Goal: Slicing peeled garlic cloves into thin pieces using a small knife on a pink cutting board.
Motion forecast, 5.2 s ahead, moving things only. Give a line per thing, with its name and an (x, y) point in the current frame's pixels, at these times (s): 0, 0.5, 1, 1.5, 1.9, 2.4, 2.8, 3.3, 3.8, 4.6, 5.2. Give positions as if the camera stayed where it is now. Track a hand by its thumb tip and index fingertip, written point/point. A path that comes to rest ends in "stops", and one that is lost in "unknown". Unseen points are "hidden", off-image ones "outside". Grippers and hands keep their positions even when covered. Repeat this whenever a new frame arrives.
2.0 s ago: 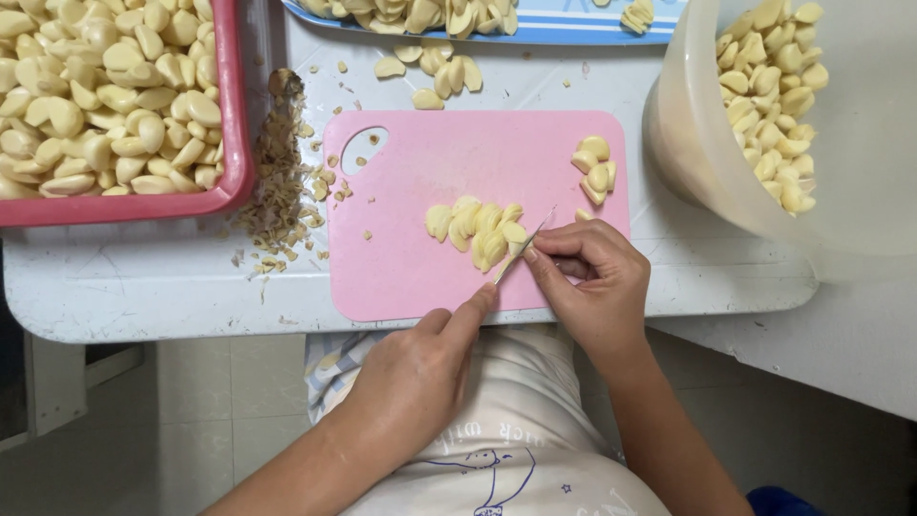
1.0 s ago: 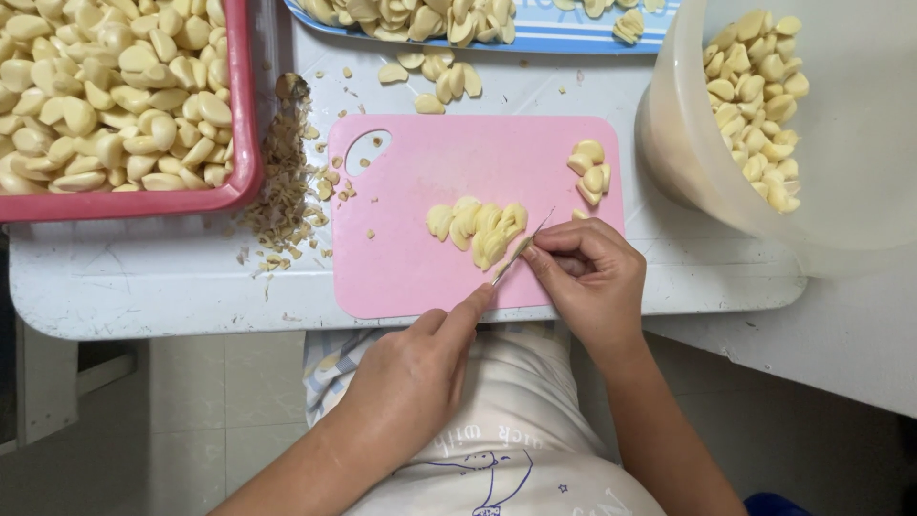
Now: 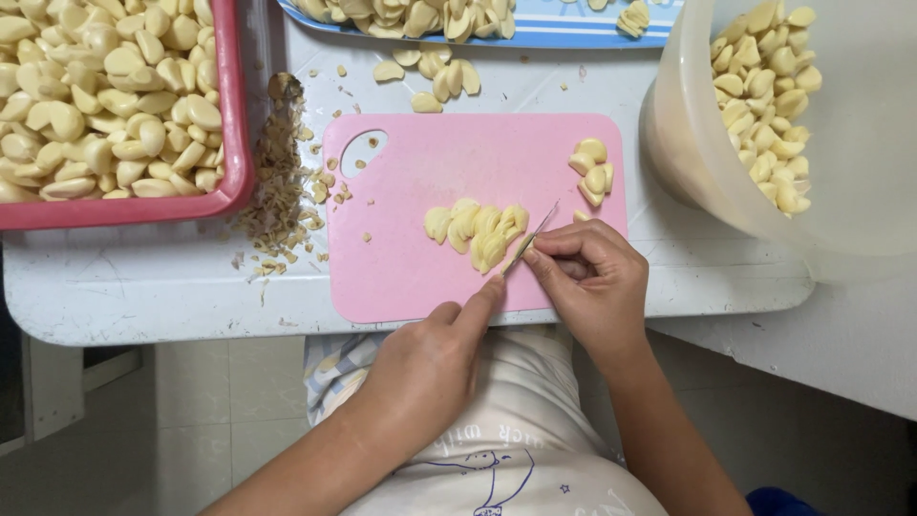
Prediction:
small knife: (520, 252) (506, 260) (504, 275) (508, 271) (516, 257) (513, 259) (485, 274) (485, 281) (483, 274) (489, 274) (507, 262)
peeled garlic clove: (526, 247) (528, 248) (522, 253) (524, 251) (526, 247) (524, 245) (527, 215) (428, 80) (391, 97) stops
peeled garlic clove: (595, 179) (595, 179) (595, 179) (595, 179) (595, 179) (595, 179) (595, 179) hidden hidden (546, 240) (531, 250)
left hand: (466, 346)/(496, 280) (462, 338)/(481, 289) (453, 362)/(480, 302) (465, 356)/(483, 298) (459, 352)/(489, 286) (446, 354)/(486, 284) (452, 319)/(477, 279) (455, 315)/(465, 270) (452, 315)/(460, 271) (463, 323)/(475, 279) (465, 333)/(482, 288)
right hand: (530, 250)/(538, 251) (533, 250)/(538, 252) (529, 249)/(537, 256) (532, 249)/(540, 256) (530, 249)/(539, 252) (531, 252)/(533, 242) (526, 220)/(536, 207) (429, 88)/(417, 65) (584, 162)/(590, 130) (548, 250)/(545, 228) (530, 261)/(544, 242)

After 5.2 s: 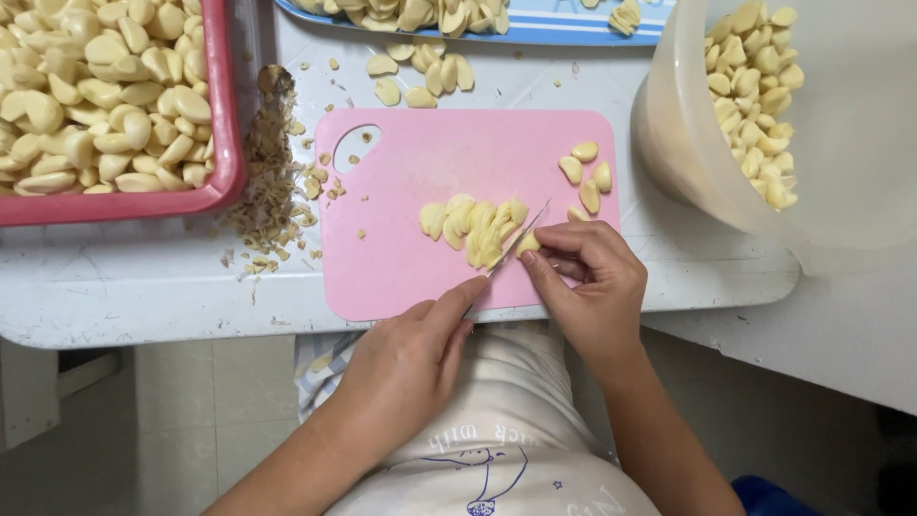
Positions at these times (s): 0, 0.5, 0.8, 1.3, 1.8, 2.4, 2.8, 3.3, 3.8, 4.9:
left hand: (463, 328)/(480, 283) (463, 345)/(481, 294) (464, 345)/(482, 294) (469, 338)/(486, 285) (464, 339)/(487, 284) (465, 346)/(485, 292) (474, 333)/(493, 277) (465, 333)/(482, 284) (457, 357)/(481, 296) (458, 348)/(491, 278)

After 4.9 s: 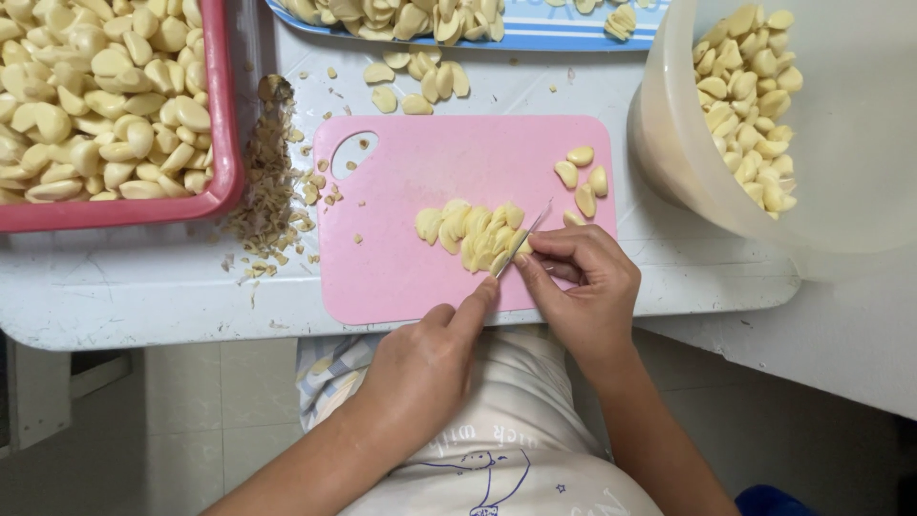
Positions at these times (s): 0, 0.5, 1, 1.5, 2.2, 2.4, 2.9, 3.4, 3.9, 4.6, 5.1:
small knife: (510, 254) (504, 265) (498, 275) (506, 264) (506, 260) (502, 259) (505, 265) stops
left hand: (454, 351)/(488, 281) (453, 352)/(481, 289) (448, 363)/(474, 300) (457, 351)/(482, 290) (449, 352)/(483, 285) (455, 337)/(478, 285) (452, 355)/(480, 294) (468, 344)/(486, 289) (462, 352)/(480, 296) (464, 332)/(478, 290) (452, 357)/(479, 295)

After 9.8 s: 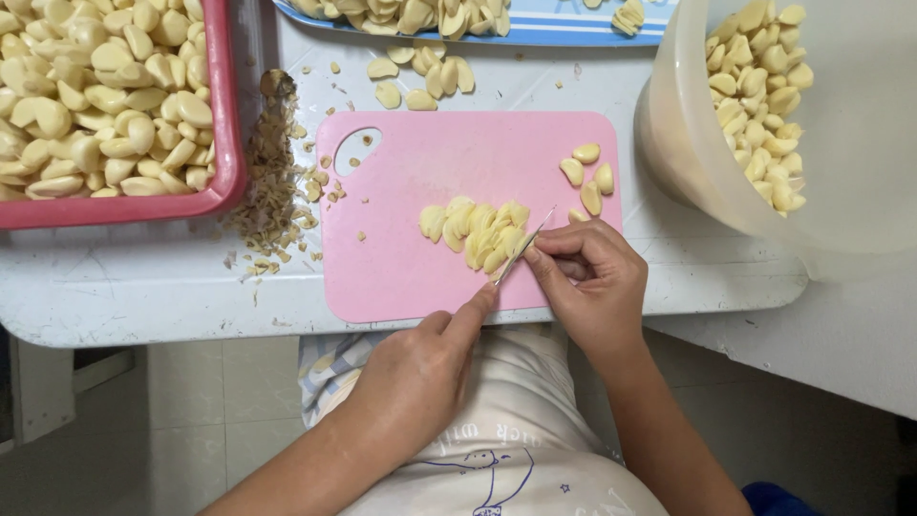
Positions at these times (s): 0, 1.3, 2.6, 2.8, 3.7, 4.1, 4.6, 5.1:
small knife: (512, 262) (506, 271) (507, 268) (515, 256) (484, 282) (486, 277) (497, 287) (502, 279)
peeled garlic clove: (526, 248) (526, 250) (527, 247) (526, 248) (424, 90) (401, 82) stops
peeled garlic clove: (579, 216) (579, 216) (579, 216) (579, 216) (579, 216) (579, 216) (585, 230) (541, 251)
left hand: (461, 352)/(488, 287) (453, 361)/(482, 296) (452, 356)/(482, 291) (455, 350)/(490, 281) (465, 316)/(466, 281) (458, 322)/(461, 283) (466, 341)/(469, 294) (471, 333)/(477, 289)
right hand: (528, 249)/(538, 250) (528, 250)/(539, 253) (529, 252)/(539, 255) (525, 254)/(537, 256) (420, 98)/(426, 93) (582, 103)/(560, 73) (587, 249)/(584, 233) (555, 254)/(555, 244)

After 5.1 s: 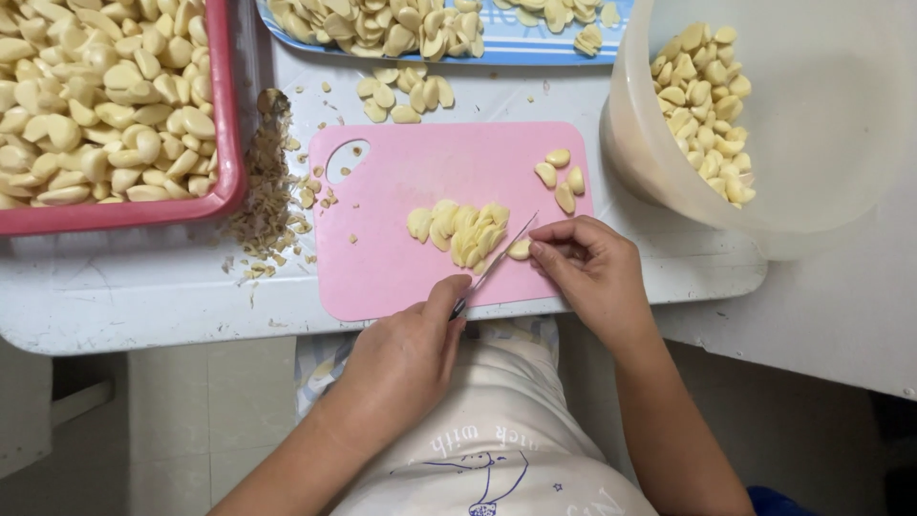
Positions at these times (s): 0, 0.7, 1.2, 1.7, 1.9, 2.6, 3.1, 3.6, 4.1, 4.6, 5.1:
small knife: (486, 272) (493, 264) (491, 271) (493, 270) (495, 266) (492, 265) (490, 276) (494, 272) (499, 258) (488, 279) (498, 268)
left hand: (459, 324)/(463, 284) (456, 336)/(467, 289) (460, 334)/(468, 299) (457, 332)/(470, 297) (459, 330)/(473, 296) (445, 341)/(466, 297) (458, 345)/(469, 302) (452, 347)/(470, 300) (465, 325)/(475, 287) (454, 348)/(466, 303) (455, 344)/(474, 298)
right hand: (534, 248)/(533, 239) (516, 257)/(526, 247) stops

